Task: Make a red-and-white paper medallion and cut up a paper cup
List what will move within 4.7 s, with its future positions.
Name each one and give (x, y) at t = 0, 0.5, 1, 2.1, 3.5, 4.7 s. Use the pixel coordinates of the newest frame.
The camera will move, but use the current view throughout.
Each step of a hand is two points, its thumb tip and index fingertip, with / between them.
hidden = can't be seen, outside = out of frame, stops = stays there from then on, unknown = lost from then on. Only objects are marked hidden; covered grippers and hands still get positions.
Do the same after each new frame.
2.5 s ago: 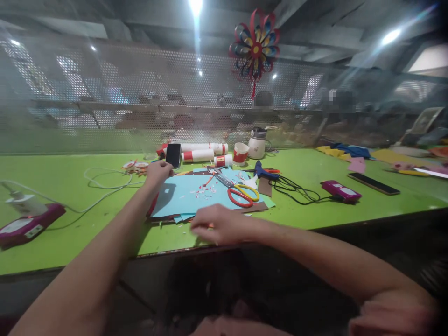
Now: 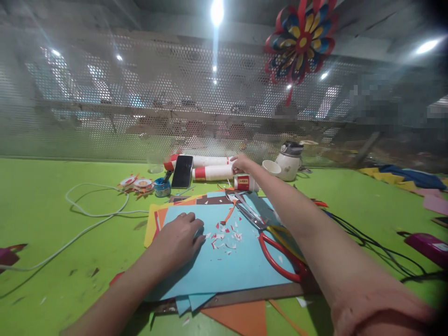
red-and-white paper cup: hidden hidden hidden (248, 208) (206, 200) (217, 203)
scissors with red and yellow handles: (267, 232) (267, 232) (267, 232) (267, 232) (286, 222) (279, 248)
left hand: (204, 235)/(202, 233) (204, 235)/(202, 231) (204, 234)/(201, 233) (251, 212)/(242, 194) (200, 187)/(204, 183) (208, 191)/(211, 181)

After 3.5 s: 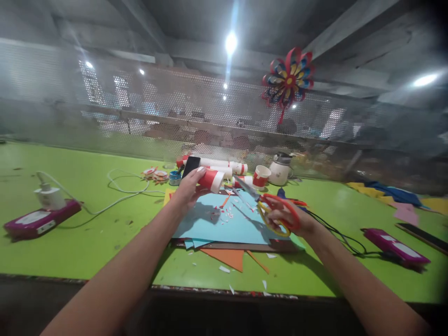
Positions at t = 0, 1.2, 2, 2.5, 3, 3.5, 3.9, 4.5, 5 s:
red-and-white paper cup: (211, 180) (217, 182) (216, 183) (216, 183) (217, 184) (218, 184) (219, 185) (221, 182) (224, 185)
scissors with red and yellow handles: (265, 203) (257, 217) stops
left hand: (208, 170)/(210, 170) (213, 172)/(215, 168) (214, 172)/(216, 169) (215, 172)/(217, 170) (214, 172)/(217, 172) (216, 173)/(218, 170) (218, 175)/(219, 172) (222, 186)/(222, 171) (225, 190)/(225, 172)
right hand: (267, 216)/(257, 204) (251, 221)/(245, 218) (253, 219)/(249, 224) (251, 221)/(247, 223) (249, 221)/(248, 227) (250, 219)/(244, 223) stops

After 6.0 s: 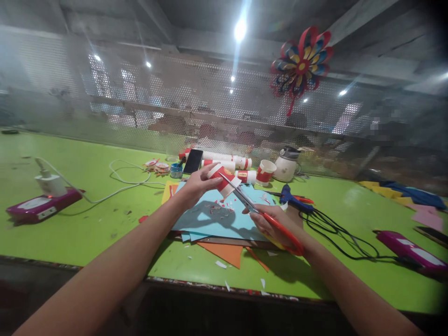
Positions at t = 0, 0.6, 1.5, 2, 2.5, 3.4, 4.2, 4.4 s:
red-and-white paper cup: (224, 179) (217, 178) (220, 173) (225, 174) (229, 173) stops
left hand: (223, 180)/(225, 164) (211, 177)/(214, 164) (219, 180)/(215, 165) (224, 184)/(221, 168) (225, 182)/(223, 168) (225, 175)/(224, 163) (224, 176)/(221, 165) (223, 177)/(220, 165)
right hand: (250, 215)/(247, 221) (257, 215)/(252, 219) (250, 213)/(255, 205) (251, 215)/(256, 199) (250, 212)/(255, 199) (265, 211)/(254, 196) (262, 213)/(252, 201) (259, 214)/(249, 203)

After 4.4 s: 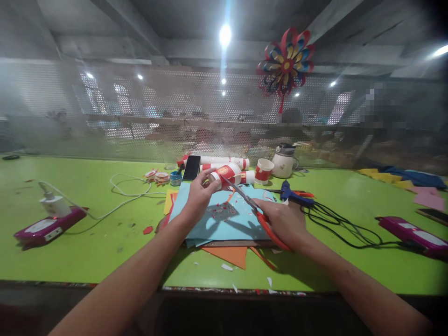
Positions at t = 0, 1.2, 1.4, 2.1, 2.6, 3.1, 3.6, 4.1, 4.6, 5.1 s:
left hand: (221, 181)/(217, 170) (222, 181)/(218, 178) stops
right hand: (260, 213)/(249, 204) (261, 214)/(249, 208) (259, 215)/(249, 210) (257, 216)/(247, 210) (256, 215)/(244, 210) (254, 215)/(245, 212) (256, 215)/(249, 214) (251, 215)/(245, 213) (254, 217)/(249, 218) (255, 216)/(249, 214)

